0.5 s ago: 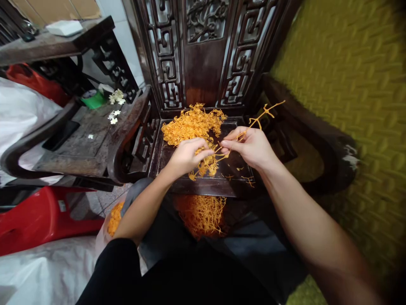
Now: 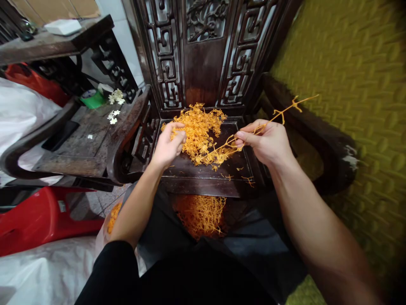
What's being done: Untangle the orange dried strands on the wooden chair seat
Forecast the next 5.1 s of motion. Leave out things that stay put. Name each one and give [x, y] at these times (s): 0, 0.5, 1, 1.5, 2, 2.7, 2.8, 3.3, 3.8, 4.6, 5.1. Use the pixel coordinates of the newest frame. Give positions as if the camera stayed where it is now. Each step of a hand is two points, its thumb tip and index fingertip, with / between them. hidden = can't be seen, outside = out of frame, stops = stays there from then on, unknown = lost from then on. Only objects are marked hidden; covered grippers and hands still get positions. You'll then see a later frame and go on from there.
long branching orange sprig: [244, 136] [252, 134] [256, 129] [262, 126] [279, 122] [271, 126] [283, 118] [270, 115] [267, 143] [213, 144] [197, 159]
left hand: [187, 131]/[185, 128] [173, 120]/[172, 128] [186, 122]/[182, 134] [216, 137]/[214, 133] [191, 129]/[187, 130] [218, 141]/[208, 150] [206, 138]/[198, 145] [221, 153]/[217, 158] [224, 153]/[232, 152] [205, 138]/[206, 145] [207, 143]/[205, 149]
right hand: [234, 133]/[243, 133] [245, 130]/[256, 129] [250, 124]/[262, 125] [254, 124]/[264, 124] [275, 114]/[288, 118] [260, 117]/[270, 121] [276, 109]/[287, 116] [289, 101]/[290, 107] [263, 134]/[259, 111] [243, 125]/[249, 116] [215, 157]/[209, 144]

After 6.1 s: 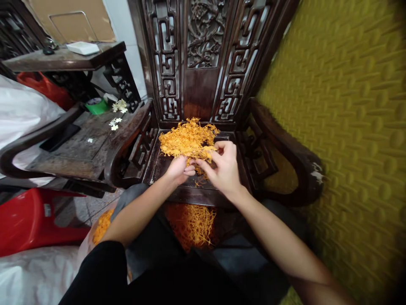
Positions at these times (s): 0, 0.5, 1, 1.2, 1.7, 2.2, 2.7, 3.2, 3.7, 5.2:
long branching orange sprig: [198, 154] [217, 152] [213, 152] [235, 135] [224, 151] [223, 151] [230, 148] [230, 148] [230, 148] [227, 155]
handful of orange florets: hidden hidden hidden hidden hidden [185, 150] [171, 141] [178, 151] [184, 152] hidden
left hand: [194, 152]/[193, 156] [194, 145]/[198, 150] [198, 150]/[194, 153] [187, 141]/[183, 146] [176, 141]/[173, 140] [202, 153]/[197, 154] [184, 142]/[182, 139] [195, 151]/[187, 156] [196, 155]/[193, 149] unknown
right hand: [199, 161]/[201, 157] [222, 145]/[224, 148] [222, 145]/[227, 145] [232, 140]/[236, 141] [225, 146]/[229, 145] [226, 144]/[231, 144] [232, 145]/[235, 144] [234, 142]/[238, 141] [231, 145]/[235, 144] [224, 151]/[226, 150]

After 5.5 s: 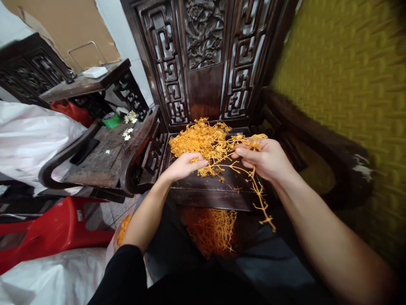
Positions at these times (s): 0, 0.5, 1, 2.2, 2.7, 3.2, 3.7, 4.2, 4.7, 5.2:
long branching orange sprig: [241, 156] [243, 153] [244, 150] [232, 163] [245, 153] [231, 163] [279, 139] [229, 161] [241, 157] [236, 162]
handful of orange florets: [195, 159] [176, 147] [164, 142] [201, 155] [171, 145] [200, 159] [194, 159] [208, 156] [199, 152] [193, 153]
left hand: [210, 163]/[201, 168] [187, 142]/[183, 147] [179, 134]/[174, 144] [215, 155]/[209, 160] [181, 140]/[174, 147] [214, 169]/[212, 153] [204, 157]/[201, 162] [219, 153]/[217, 154] [212, 152]/[210, 149] [203, 148]/[204, 148]
right hand: [234, 151]/[236, 149] [236, 149]/[240, 148] [237, 147]/[243, 146] [226, 158]/[232, 157] [243, 150]/[249, 148] [230, 145]/[234, 154] [269, 127]/[271, 137] [237, 141]/[236, 150] [246, 137]/[245, 144] [236, 142]/[238, 151]

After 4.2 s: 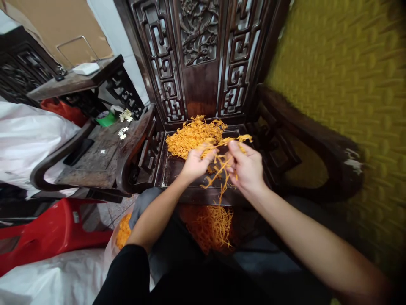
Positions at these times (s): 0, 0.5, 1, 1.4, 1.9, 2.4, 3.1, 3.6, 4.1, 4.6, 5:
long branching orange sprig: [226, 158] [238, 154] [233, 159] [230, 160] [225, 168] [230, 173] [233, 178] [221, 171] [237, 173] [252, 165] [210, 183]
handful of orange florets: [206, 153] [196, 150] [190, 150] [200, 157] [194, 155] [186, 149] [169, 141] [205, 164] [210, 167] [177, 151] [137, 150]
left hand: [216, 151]/[214, 152] [209, 149]/[207, 147] [200, 146]/[201, 146] [207, 157]/[207, 154] [207, 162]/[208, 153] [197, 148]/[196, 147] [179, 132]/[177, 133] [214, 165]/[216, 161] [217, 167]/[219, 164] [183, 146]/[178, 149] [139, 142]/[140, 145]
right hand: [234, 138]/[233, 148] [242, 134]/[242, 141] [232, 139]/[235, 148] [227, 142]/[231, 154] [215, 155]/[225, 166] [217, 158]/[228, 169] [215, 165]/[215, 164] [215, 164]/[214, 171] [217, 163]/[215, 144] [222, 157]/[225, 159] [204, 169]/[208, 176]

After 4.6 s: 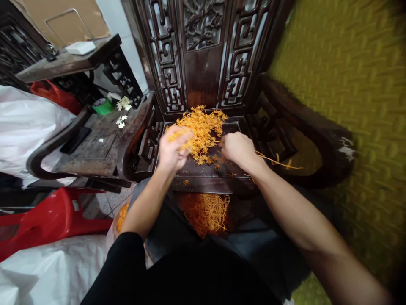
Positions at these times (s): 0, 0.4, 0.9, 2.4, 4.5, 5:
long branching orange sprig: [251, 153] [211, 170] hidden hidden hidden hidden
handful of orange florets: [179, 138] [138, 138] [132, 148] [150, 147] [136, 226] hidden
left hand: [186, 132]/[180, 136] [140, 130]/[141, 133] [133, 137]/[137, 140] [156, 138]/[155, 139] [150, 223]/[141, 213] unknown
right hand: [222, 147]/[224, 149] [206, 157]/[208, 164] [209, 212]/[206, 212] [188, 183]/[188, 180] unknown

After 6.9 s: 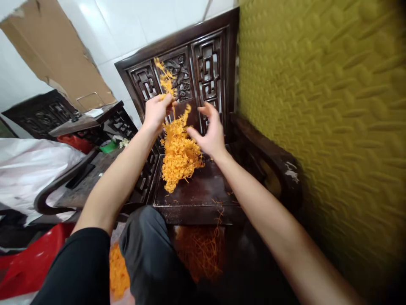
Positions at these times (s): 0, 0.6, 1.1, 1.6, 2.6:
tangled heap of orange sprigs: [180, 156] [199, 147] [210, 156] [214, 160] [214, 160]
orange sprig with flower clusters: [169, 95] [147, 60] [140, 100] [186, 179] [177, 184]
left hand: [172, 88]/[173, 99] [119, 40]/[131, 49] [123, 75]/[132, 94] [187, 164]/[187, 169] [169, 167]/[165, 175]
right hand: [191, 131]/[204, 107] [187, 144]/[192, 131] [201, 135]/[217, 117] [196, 143]/[195, 146] [215, 138]/[216, 146]

